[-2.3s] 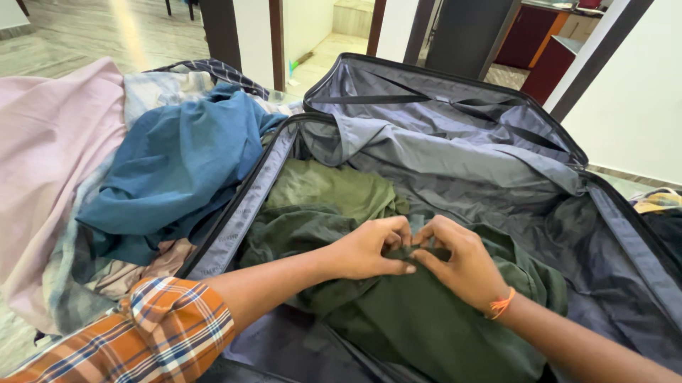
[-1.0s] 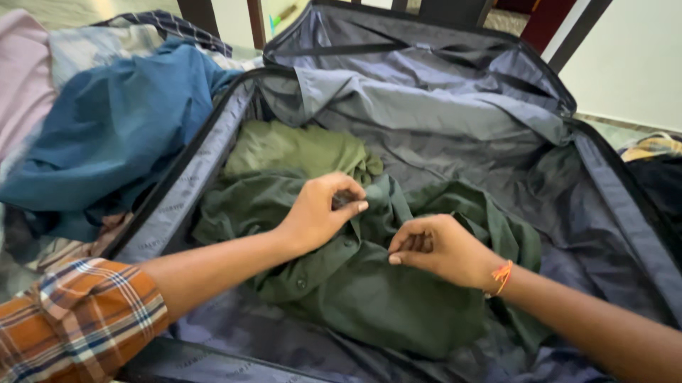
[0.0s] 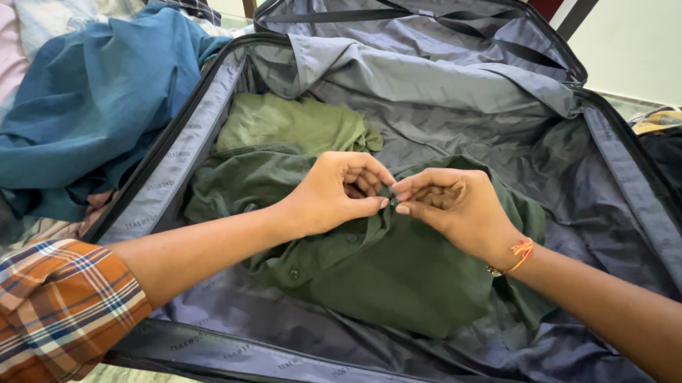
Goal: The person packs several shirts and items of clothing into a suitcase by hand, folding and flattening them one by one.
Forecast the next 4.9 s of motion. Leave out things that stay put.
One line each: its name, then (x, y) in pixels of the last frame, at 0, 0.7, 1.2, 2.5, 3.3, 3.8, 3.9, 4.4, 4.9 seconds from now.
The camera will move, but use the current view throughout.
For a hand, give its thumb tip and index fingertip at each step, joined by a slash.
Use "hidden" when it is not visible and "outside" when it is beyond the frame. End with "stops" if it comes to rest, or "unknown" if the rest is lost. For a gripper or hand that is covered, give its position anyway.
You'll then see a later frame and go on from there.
left hand: (382, 205)/(389, 187) (382, 211)/(391, 185) (383, 204)/(389, 184) (385, 217)/(397, 192) (391, 205)/(393, 199) (392, 224)/(391, 208) (394, 228)/(388, 211) (394, 219)/(388, 211) (397, 199)/(399, 198)
right hand: (406, 207)/(398, 194) (399, 210)/(395, 200) (401, 206)/(400, 199) (402, 218)/(402, 208) (405, 220)/(413, 214) (415, 223)/(417, 223) (420, 222)/(415, 222) (407, 217)/(404, 209) (419, 198)/(417, 197)

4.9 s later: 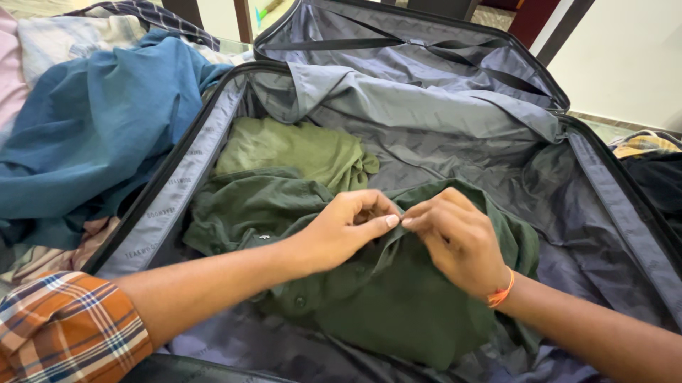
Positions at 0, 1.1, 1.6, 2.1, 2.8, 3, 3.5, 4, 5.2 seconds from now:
dark green button-up shirt: (378, 271) (388, 265) (380, 272) (391, 248) (403, 213) (407, 211) (405, 180) (390, 169) (386, 171)
left hand: (397, 224)/(398, 222) (234, 210)/(271, 168) (321, 161)/(313, 168) (295, 97)/(284, 91) (257, 93)/(241, 63) (267, 110)/(287, 128) (273, 126)/(262, 108) (289, 38)/outside (316, 183)/(308, 165)
right hand: (418, 223)/(415, 223) (510, 258)/(516, 262) (346, 200)/(341, 175) (369, 154)/(395, 151) (443, 115)/(466, 118) (443, 108)/(457, 107) (547, 39)/(584, 52) (543, 85)/(558, 68) (460, 271)/(461, 238)

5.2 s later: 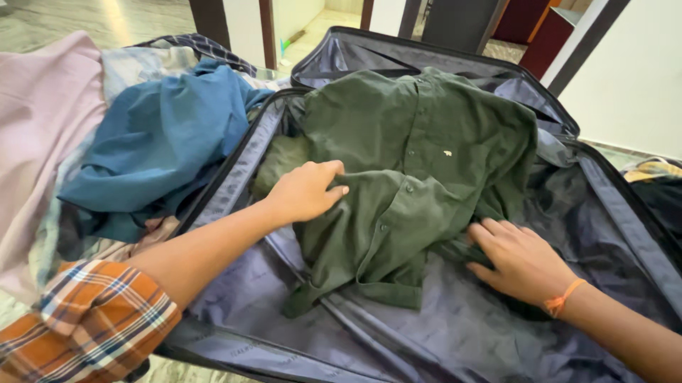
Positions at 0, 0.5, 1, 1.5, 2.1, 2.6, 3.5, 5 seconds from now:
dark green button-up shirt: (405, 181) (411, 182) (412, 186) (412, 185) (418, 180) (420, 178) (417, 193) (410, 243)
left hand: (344, 190)/(336, 175) (352, 169)/(355, 183) (361, 182)/(345, 183) (372, 325)/(393, 281) (330, 186)/(342, 181) (368, 165)/(372, 164) (380, 290)/(398, 289) (341, 275)/(348, 268)
right hand: (471, 271)/(472, 241) (429, 296)/(429, 276) (506, 192)/(506, 203) (455, 244)/(454, 266) (519, 268)/(497, 244) (433, 317)/(418, 293) (440, 296)/(418, 265) (468, 299)/(448, 276)

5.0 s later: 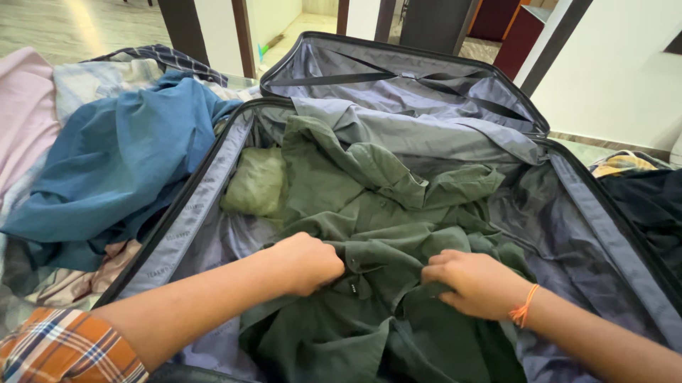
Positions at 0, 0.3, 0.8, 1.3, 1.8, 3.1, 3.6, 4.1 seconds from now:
dark green button-up shirt: (384, 250) (387, 249) (392, 259) (394, 228) (389, 259) (386, 235) (379, 234) (383, 242)
left hand: (315, 287)/(322, 279) (330, 293)/(334, 292) (338, 153)/(346, 138) (351, 122)/(338, 113) (372, 147)/(386, 116) (317, 164)/(301, 156) (281, 122)/(269, 114) (314, 268)/(335, 248)
right hand: (445, 304)/(424, 282) (478, 337)/(492, 323) (448, 183)/(447, 175) (498, 116)/(500, 117) (390, 154)/(391, 121) (488, 119)/(494, 106) (444, 135)/(449, 117) (458, 308)/(452, 299)

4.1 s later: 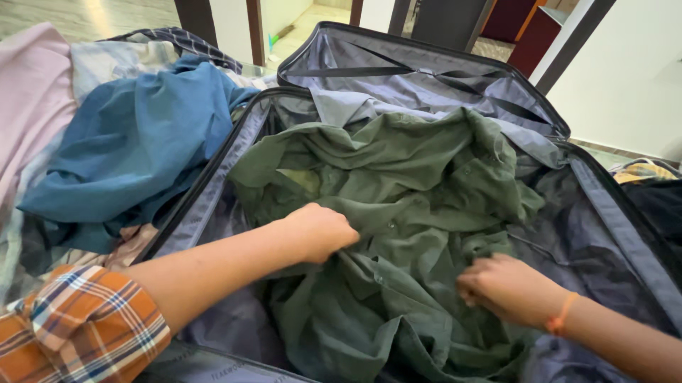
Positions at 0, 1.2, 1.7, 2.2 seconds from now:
left hand: (329, 262)/(349, 242) (276, 144)/(277, 105) (302, 179)/(309, 141) (273, 123)/(282, 106)
right hand: (472, 310)/(467, 300) (377, 222)/(384, 220) (352, 156)/(362, 156) (387, 182)/(388, 183)

